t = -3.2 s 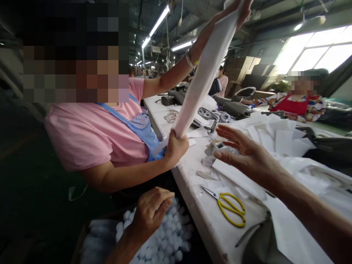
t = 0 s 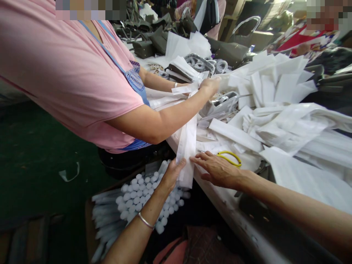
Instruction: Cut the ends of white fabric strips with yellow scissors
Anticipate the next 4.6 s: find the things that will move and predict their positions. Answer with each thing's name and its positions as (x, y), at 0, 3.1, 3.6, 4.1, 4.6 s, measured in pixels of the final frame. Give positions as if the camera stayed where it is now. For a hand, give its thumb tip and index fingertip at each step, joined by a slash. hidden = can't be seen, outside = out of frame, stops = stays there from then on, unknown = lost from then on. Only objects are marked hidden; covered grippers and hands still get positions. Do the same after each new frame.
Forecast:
bundle of long white fabric strips: (189, 136) (230, 142) (209, 135) (206, 130) (194, 123)
left hand: (187, 158)/(188, 156) (183, 161)/(181, 156) (184, 154)/(183, 154) (187, 155)/(183, 152) (190, 158)/(186, 151)
right hand: (204, 175)/(191, 161) (189, 171)/(184, 165) (194, 181)/(184, 156) (195, 188)/(188, 161) (208, 149)/(206, 153)

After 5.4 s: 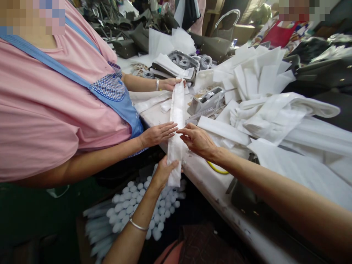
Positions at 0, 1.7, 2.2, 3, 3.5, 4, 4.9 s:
yellow-handled scissors: (217, 167) hidden (198, 143) (187, 142) (185, 146) (188, 146) (173, 143)
bundle of long white fabric strips: (177, 125) (176, 125) (174, 124) (174, 123) (173, 130) (173, 134) (171, 130)
left hand: (181, 160)/(177, 155) (180, 156)/(180, 157) (179, 157)/(180, 158) stops

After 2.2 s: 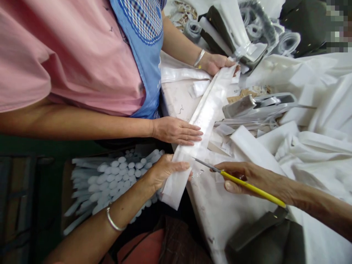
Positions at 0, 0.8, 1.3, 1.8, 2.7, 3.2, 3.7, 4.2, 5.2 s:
yellow-handled scissors: (240, 182) (222, 169) (215, 171) (225, 178) (207, 167) (207, 169) (210, 173) (203, 166) (207, 176)
bundle of long white fabric strips: (202, 121) (202, 120) (197, 129) (197, 137) (196, 129) (192, 129) (193, 128) (191, 127) (193, 130)
left hand: (190, 166)/(189, 167) (190, 166)/(190, 168) (189, 167)/(189, 169) (187, 168)/(188, 166) (188, 169)/(191, 169) (185, 165)/(187, 167) (173, 110)/(179, 114) (172, 110)/(177, 112) (181, 161)/(173, 161)
right hand: (224, 190)/(211, 175) (209, 180)/(208, 172) (202, 179)/(208, 175) (208, 182)/(208, 178) (198, 171)/(195, 168) (194, 173)/(205, 175) (196, 177)/(209, 176) (195, 169)/(202, 174) (192, 180)/(210, 179)

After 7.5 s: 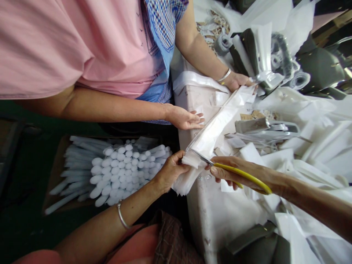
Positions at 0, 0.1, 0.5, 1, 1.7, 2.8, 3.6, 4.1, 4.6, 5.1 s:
yellow-handled scissors: (232, 170) (231, 171) (250, 182) (244, 180) (233, 174) (236, 174) (235, 175) (235, 176) (214, 177) (275, 197)
left hand: (194, 168)/(189, 164) (195, 168)/(189, 164) (194, 168)/(185, 164) (195, 168)/(192, 162) (197, 168)/(193, 164) (196, 168)/(192, 165) (199, 170)/(195, 167) (196, 172)/(196, 172) (195, 172)/(196, 168) (193, 157)/(190, 161)
right hand: (210, 170)/(216, 178) (208, 172)/(217, 178) (225, 180)/(220, 184) (221, 180)/(216, 183) (211, 175)/(216, 180) (219, 183)/(216, 184) unknown

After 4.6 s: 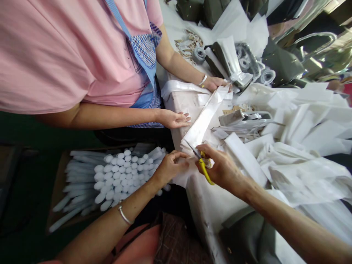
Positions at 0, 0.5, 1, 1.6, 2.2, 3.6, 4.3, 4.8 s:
yellow-handled scissors: (202, 163) (257, 174) (231, 167) (217, 164) (214, 165) (208, 166) outside outside
bundle of long white fabric strips: (202, 123) (202, 128) (202, 126) (200, 121) (200, 123) (220, 100) stops
bunch of short white fabric pieces: hidden hidden hidden hidden hidden (175, 186) (241, 189) (239, 186)
left hand: (188, 163)/(189, 160) (185, 150)/(183, 155) (191, 157)/(191, 157) (188, 159)/(189, 161) (190, 160)/(190, 164) (189, 181)/(186, 183) (253, 174)/(240, 173) (246, 192)/(234, 163)
right hand: (200, 164)/(197, 156) (246, 174)/(248, 163) (221, 174)/(214, 173) (204, 169)/(213, 168) (199, 168)/(206, 169) (201, 171)/(205, 169) outside/(320, 258) outside

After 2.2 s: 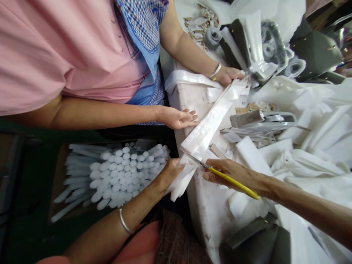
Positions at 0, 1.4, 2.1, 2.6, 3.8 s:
yellow-handled scissors: (223, 176) (215, 176) outside outside outside
bundle of long white fabric strips: (210, 125) (234, 95) stops
bunch of short white fabric pieces: hidden (176, 196) (250, 202) (247, 197) (246, 197)
left hand: (195, 166)/(194, 170) (192, 192)/(189, 192) (266, 188)/(250, 182) (255, 205)/(245, 171) (239, 200)/(240, 192)
right hand: (205, 179)/(213, 179) (206, 180)/(212, 178) outside outside outside

